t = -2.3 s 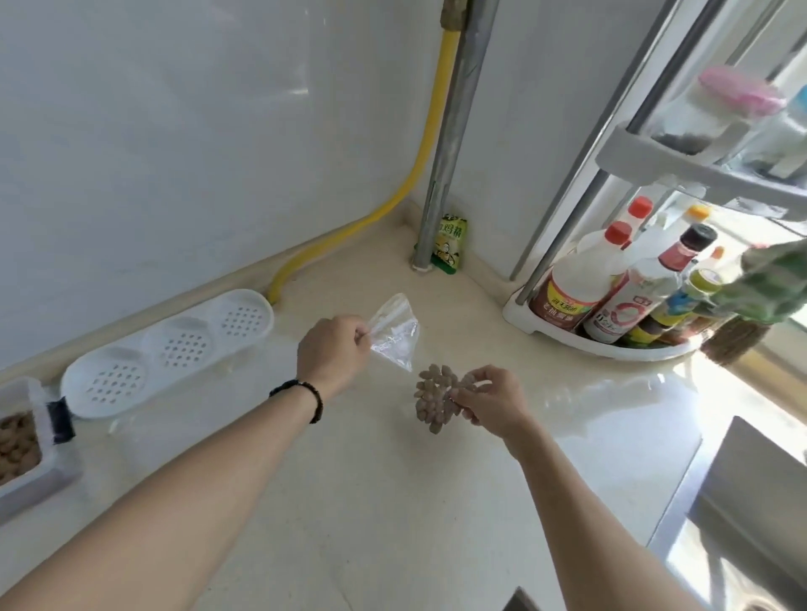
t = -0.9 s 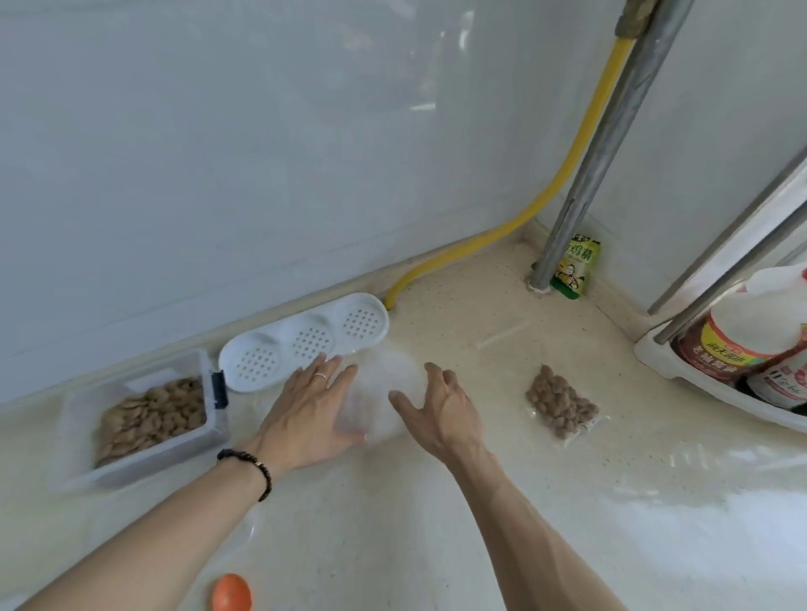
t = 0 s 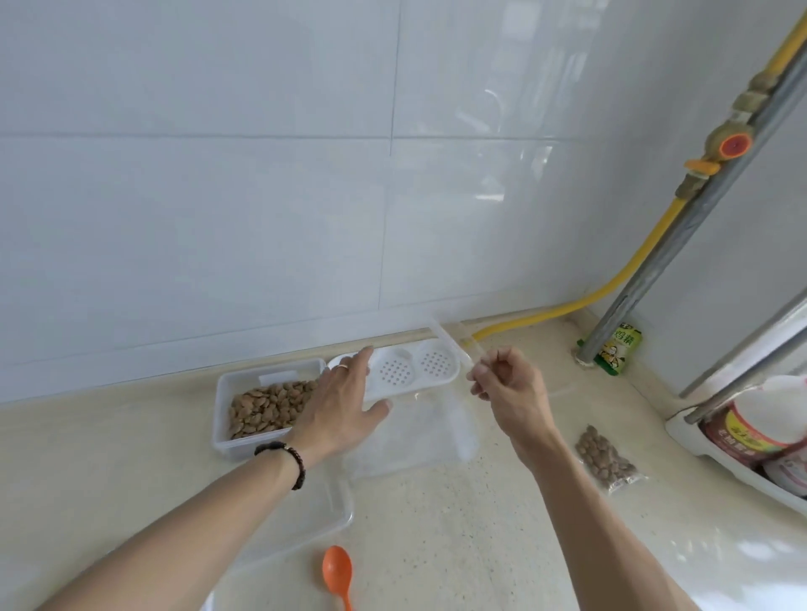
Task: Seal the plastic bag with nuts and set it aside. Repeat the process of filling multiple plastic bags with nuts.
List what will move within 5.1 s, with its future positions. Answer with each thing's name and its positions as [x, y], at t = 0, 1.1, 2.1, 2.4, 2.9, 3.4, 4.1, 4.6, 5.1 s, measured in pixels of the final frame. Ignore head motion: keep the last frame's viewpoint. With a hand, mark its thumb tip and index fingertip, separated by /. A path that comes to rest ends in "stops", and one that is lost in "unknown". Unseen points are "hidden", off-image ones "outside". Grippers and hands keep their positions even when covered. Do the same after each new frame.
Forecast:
clear zip bag: [419, 367] [173, 566] [148, 568] [148, 568] [148, 568] [148, 568] [168, 569] [201, 520] [213, 459]
orange plastic spoon: [343, 591] [343, 591] [343, 591] [343, 591] [343, 591] [359, 610] [280, 548] [257, 482] [259, 418]
left hand: [390, 394]/[371, 344] [120, 522]/[141, 490] outside outside outside outside/[199, 607] [148, 581]/[186, 507] [151, 501]/[162, 510] [162, 456]/[177, 462]
right hand: [478, 372]/[480, 368] [206, 593]/[243, 570] outside outside outside outside [236, 595]/[241, 608] [210, 545]/[218, 532] [241, 474]/[228, 473]

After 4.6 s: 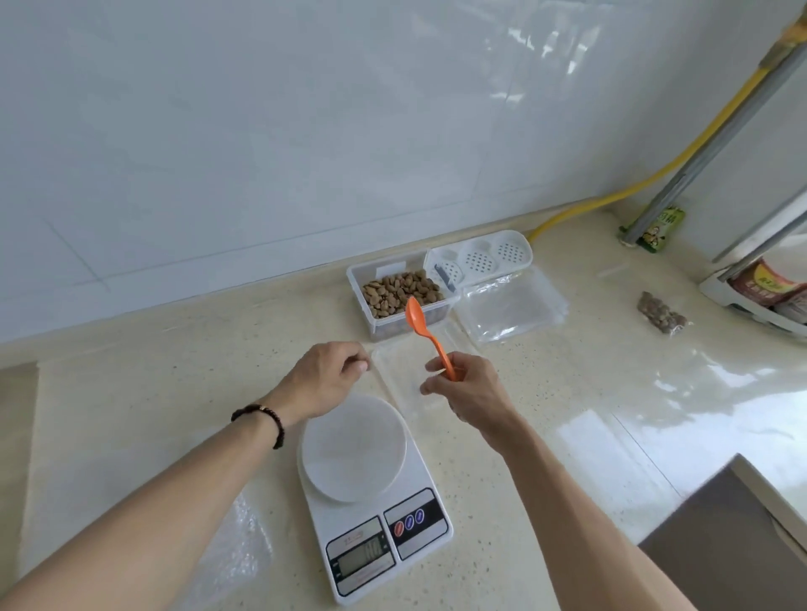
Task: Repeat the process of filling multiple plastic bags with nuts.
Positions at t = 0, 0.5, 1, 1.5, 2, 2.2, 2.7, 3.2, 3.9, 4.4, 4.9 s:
clear zip bag: [387, 378] [398, 325] [386, 295] [363, 297] [352, 302] [352, 302] [366, 296] [385, 283] [361, 280] [354, 293] [368, 280]
orange plastic spoon: [434, 341] [438, 285] [438, 243] [422, 263] [448, 262] [431, 283] [456, 284] [447, 244] [446, 232] [434, 285] [442, 245]
left hand: [360, 360]/[367, 367] [375, 318]/[386, 323] [400, 312]/[374, 260] [390, 317]/[359, 258] [384, 310]/[332, 258] [384, 310]/[332, 258] [396, 303]/[345, 248] [421, 290]/[370, 238] [395, 286]/[348, 242] [386, 302]/[344, 254] [401, 290]/[357, 244]
right hand: [427, 383]/[427, 375] [451, 323]/[445, 322] [438, 287]/[434, 281] [428, 273]/[424, 291] [464, 243]/[463, 240] [445, 263]/[442, 266] [480, 271]/[479, 269] [482, 228]/[480, 225] [471, 218]/[467, 217] [458, 274]/[454, 273] [480, 235]/[476, 232]

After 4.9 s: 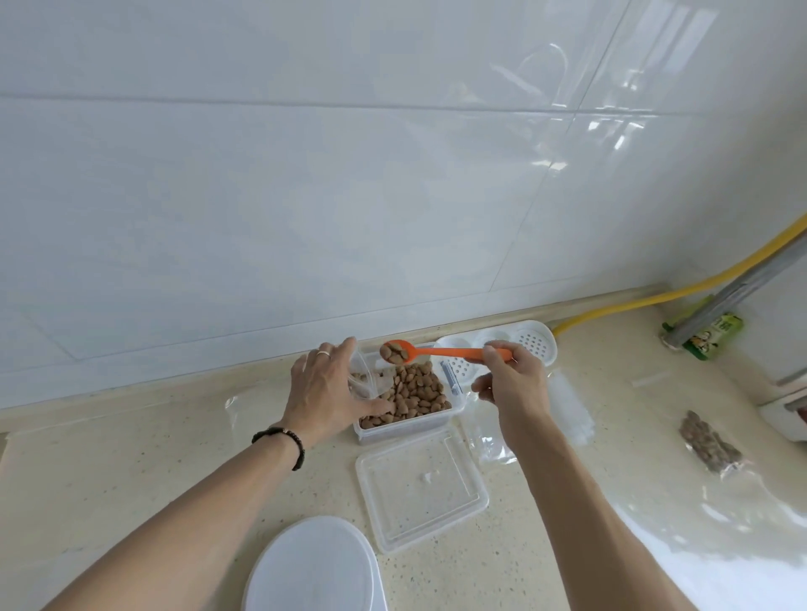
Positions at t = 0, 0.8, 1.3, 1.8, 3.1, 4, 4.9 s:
clear zip bag: [363, 375] [346, 377] [339, 383] [368, 372] [341, 376] [376, 358] [470, 537]
orange plastic spoon: [445, 353] [452, 367] [440, 384] [442, 348] [441, 392] [431, 339] outside
left hand: [393, 402]/[353, 338] [377, 401]/[335, 341] [369, 405]/[333, 342] [404, 396]/[360, 333] [374, 403]/[334, 341] [413, 383]/[367, 328] outside/[470, 469]
right hand: [488, 351]/[484, 346] [478, 357]/[470, 357] [469, 381]/[464, 376] [483, 343]/[479, 341] [472, 386]/[468, 383] [457, 333]/[454, 334] outside

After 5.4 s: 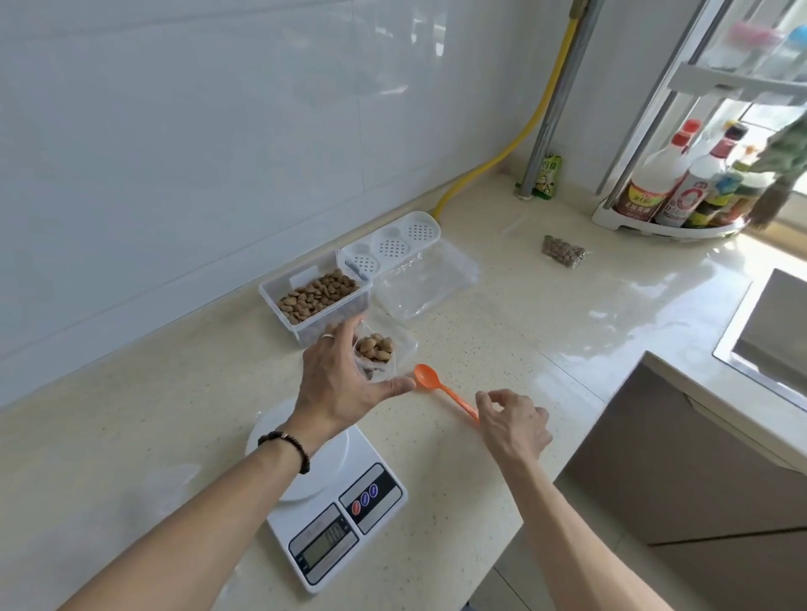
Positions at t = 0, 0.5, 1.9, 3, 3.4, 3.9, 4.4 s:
clear zip bag: [375, 349] [375, 308] [309, 407] [305, 424] [305, 424] [336, 386] [313, 384]
left hand: [420, 379]/[365, 311] [423, 346]/[353, 263] [279, 401]/[274, 401] [301, 551]/[259, 510] [290, 532]/[248, 489] [322, 392]/[307, 360] [317, 320]/[311, 331]
right hand: [482, 390]/[480, 401] [411, 299]/[412, 313] [374, 370]/[373, 377] [347, 469]/[340, 409] [330, 454]/[326, 395] [402, 377]/[411, 388] [367, 351]/[361, 361]

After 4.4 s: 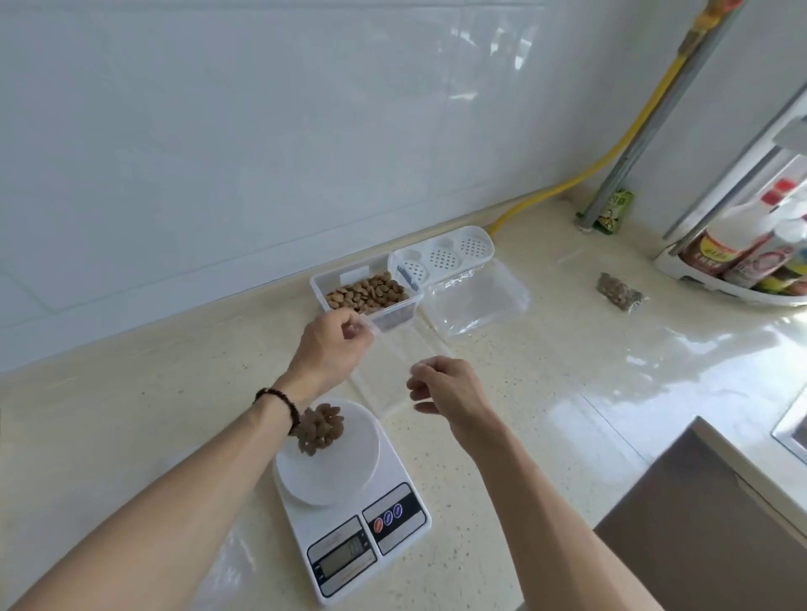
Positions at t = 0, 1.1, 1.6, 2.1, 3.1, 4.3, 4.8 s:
clear zip bag: [357, 392] [389, 346] [404, 324] [506, 279] [577, 296] stops
clear zip bag: hidden hidden hidden hidden hidden [473, 304] [472, 247]
left hand: [372, 327]/[362, 336] [411, 251]/[414, 265] [422, 227]/[423, 245] [502, 199]/[500, 212] [563, 279]/[556, 259] [479, 307]/[458, 263] [461, 249]/[463, 243]
right hand: [416, 368]/[408, 377] [436, 275]/[438, 286] [469, 256]/[465, 273] [512, 297]/[511, 276] [600, 302]/[600, 291] [514, 267]/[514, 265] [541, 209]/[534, 210]

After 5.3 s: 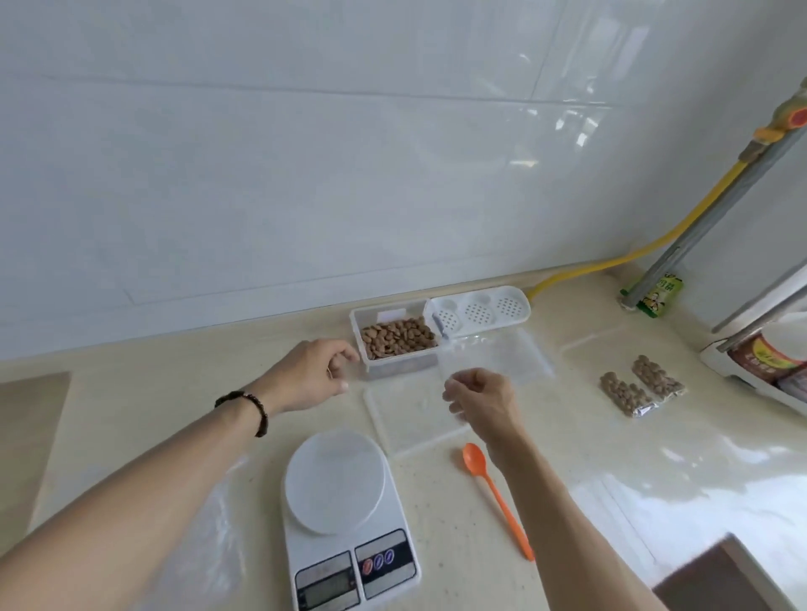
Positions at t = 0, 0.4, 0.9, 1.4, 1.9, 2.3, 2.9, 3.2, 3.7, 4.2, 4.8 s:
clear zip bag: [395, 384] [358, 440] [339, 454] [337, 440] [337, 440] [337, 440] [337, 440] [337, 440] [337, 440] [361, 445] [395, 395]
orange plastic spoon: [497, 498] [497, 498] [497, 498] [497, 498] [497, 498] [497, 498] [497, 498] [494, 488] [479, 461] [430, 434] [456, 370]
left hand: [346, 385]/[356, 367] [302, 425]/[311, 410] [293, 498]/[287, 463] outside/[290, 547] outside/[290, 544] outside/[290, 543] [335, 607]/[321, 533] [385, 549]/[373, 486] [360, 475]/[353, 429] [350, 428]/[347, 395] [352, 381]/[365, 388]
right hand: [452, 389]/[449, 389] [400, 471]/[418, 447] [422, 486]/[422, 489] outside/[400, 544] [388, 610]/[397, 549] [390, 609]/[396, 551] [429, 566]/[443, 524] [506, 511]/[524, 481] [482, 490]/[474, 485] [406, 462]/[397, 456] [437, 407]/[427, 405]

